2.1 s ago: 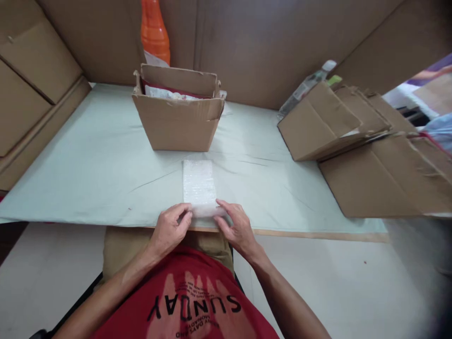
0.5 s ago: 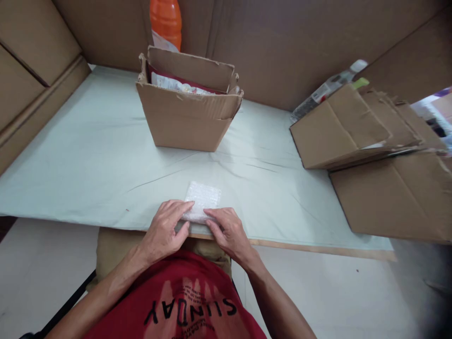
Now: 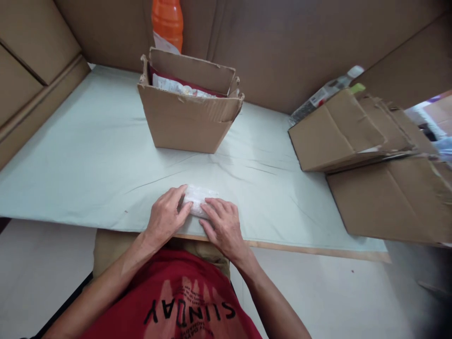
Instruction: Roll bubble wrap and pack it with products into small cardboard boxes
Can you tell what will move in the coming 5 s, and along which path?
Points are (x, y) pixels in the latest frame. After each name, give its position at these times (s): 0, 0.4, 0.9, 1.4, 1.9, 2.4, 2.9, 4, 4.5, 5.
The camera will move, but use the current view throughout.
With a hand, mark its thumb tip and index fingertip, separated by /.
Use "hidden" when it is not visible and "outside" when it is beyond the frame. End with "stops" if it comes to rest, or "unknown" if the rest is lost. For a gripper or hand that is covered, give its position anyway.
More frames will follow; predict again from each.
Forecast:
bubble wrap strip: (200, 200) (197, 201) (189, 210) (203, 206) (227, 159) (195, 5) (183, 85) (214, 147) (214, 147) hidden
small cardboard box with white and blue snack packets: (191, 108) (191, 108) (191, 108) (191, 108) (191, 108) (197, 96) (195, 90) (221, 153) (194, 154) (373, 217)
left hand: (188, 201)/(188, 188) (184, 212)/(176, 189) (186, 215)/(177, 186) (190, 213)/(185, 186) (168, 162)/(168, 130) (160, 117)/(172, 83) (162, 110)/(167, 68) (179, 167)/(175, 157) (171, 177)/(162, 169) (296, 206)/(297, 176)
right hand: (203, 218)/(200, 206) (205, 208)/(202, 200) (198, 222)/(199, 198) (205, 207)/(201, 198) (229, 173)/(227, 179) (210, 71)/(210, 80) (191, 98)/(188, 105) (242, 191)/(245, 185) (229, 202)/(258, 152) (345, 239)/(391, 245)

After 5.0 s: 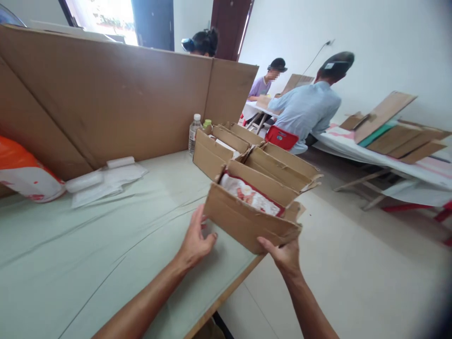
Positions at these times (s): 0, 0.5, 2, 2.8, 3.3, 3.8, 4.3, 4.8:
small cardboard box with white and blue snack packets: (253, 209) (263, 191) hidden (243, 188) stops
small cardboard box with red snack packets: hidden hidden hidden outside outside outside outside (14, 249)
left hand: (215, 234)/(204, 204) (244, 220)/(238, 193) unknown
right hand: (257, 234)/(279, 214) (262, 209)/(288, 198) unknown

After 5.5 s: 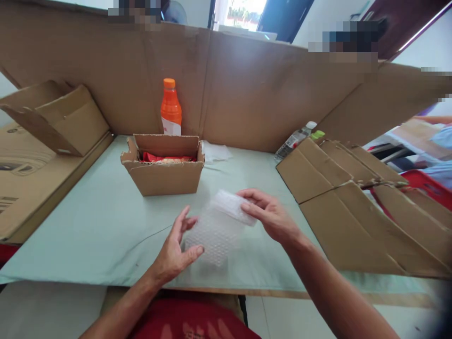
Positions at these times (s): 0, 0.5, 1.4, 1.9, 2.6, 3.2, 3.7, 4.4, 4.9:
bubble wrap strip with curled end: (220, 224) (207, 244) (216, 268) (220, 273) (224, 231) (222, 225) (216, 233) (212, 241) (201, 251)
left hand: (200, 243)/(186, 209) (195, 261)/(196, 254) (198, 295)/(203, 294) (201, 309)/(208, 311) (211, 237)/(213, 238) (204, 253)/(208, 230) (202, 250)/(205, 238) (200, 247)/(198, 234) (201, 258)/(193, 231)
right hand: (239, 203)/(233, 199) (214, 252)/(207, 249) (231, 207)/(227, 200) (227, 210)/(224, 205) (243, 228)/(239, 221) (225, 257)/(216, 250) (228, 266)/(223, 257) (220, 259)/(215, 248) (212, 264)/(212, 242)

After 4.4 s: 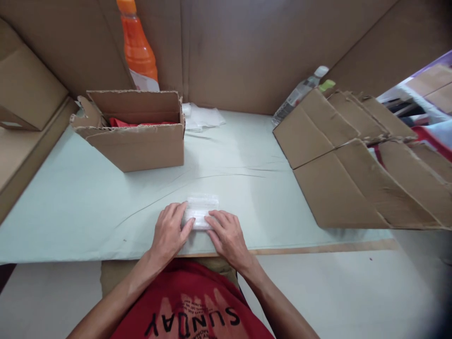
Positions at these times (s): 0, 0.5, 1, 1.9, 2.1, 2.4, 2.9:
small cardboard box with red snack packets: (136, 132) (136, 132) (136, 132) (139, 127) (140, 126) (140, 126) (223, 161)
bubble wrap strip with curled end: (201, 212) (190, 222) (188, 219) (148, 140) (153, 134) stops
left hand: (189, 218)/(188, 206) (189, 229)/(182, 204) (179, 222)/(178, 189) (109, 152)/(94, 114) (103, 154)/(69, 117) (116, 162)/(100, 146) (175, 184)/(172, 169)
right hand: (211, 228)/(205, 218) (201, 233)/(202, 212) (200, 218)/(194, 214) (159, 136)/(147, 143) (165, 107)/(154, 109) (192, 150)/(190, 134) (241, 188)/(243, 188)

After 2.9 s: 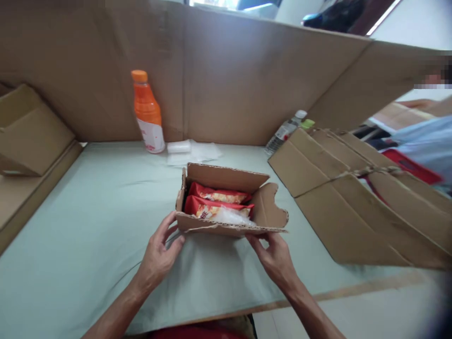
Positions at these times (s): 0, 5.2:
small cardboard box with red snack packets: (227, 204) (286, 165)
right hand: (247, 228)/(248, 227) (207, 193)/(199, 190)

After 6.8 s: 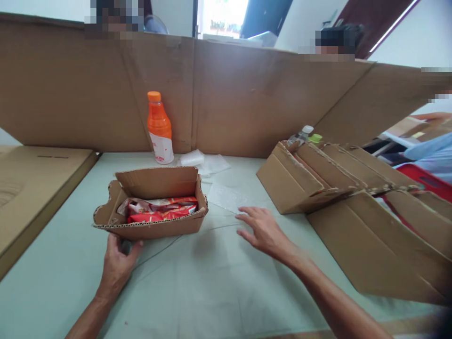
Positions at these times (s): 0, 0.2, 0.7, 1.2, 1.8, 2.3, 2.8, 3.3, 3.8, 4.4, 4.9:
flat bubble wrap strip: (232, 200) (232, 200) (232, 200) (232, 200) (235, 203) (232, 237) (226, 243) (223, 259) (219, 256) (218, 278) (219, 281)
left hand: (142, 240)/(127, 231) (138, 240)/(123, 232) (137, 232)/(122, 224) (139, 232)/(124, 223) (150, 275)/(130, 254) (184, 300)/(190, 279) (197, 301)/(205, 277) (211, 298)/(213, 267) (209, 281)/(209, 255) (204, 292)/(208, 268) (196, 305)/(184, 276)
right hand: (239, 230)/(233, 218) (209, 237)/(203, 214) (194, 236)/(191, 209) (192, 239)/(191, 211) (268, 222)/(258, 217) (244, 259)/(236, 259) (241, 288)/(231, 274) (236, 295)/(230, 293) (234, 300)/(225, 290) (241, 300)/(232, 287) (233, 296)/(225, 286)

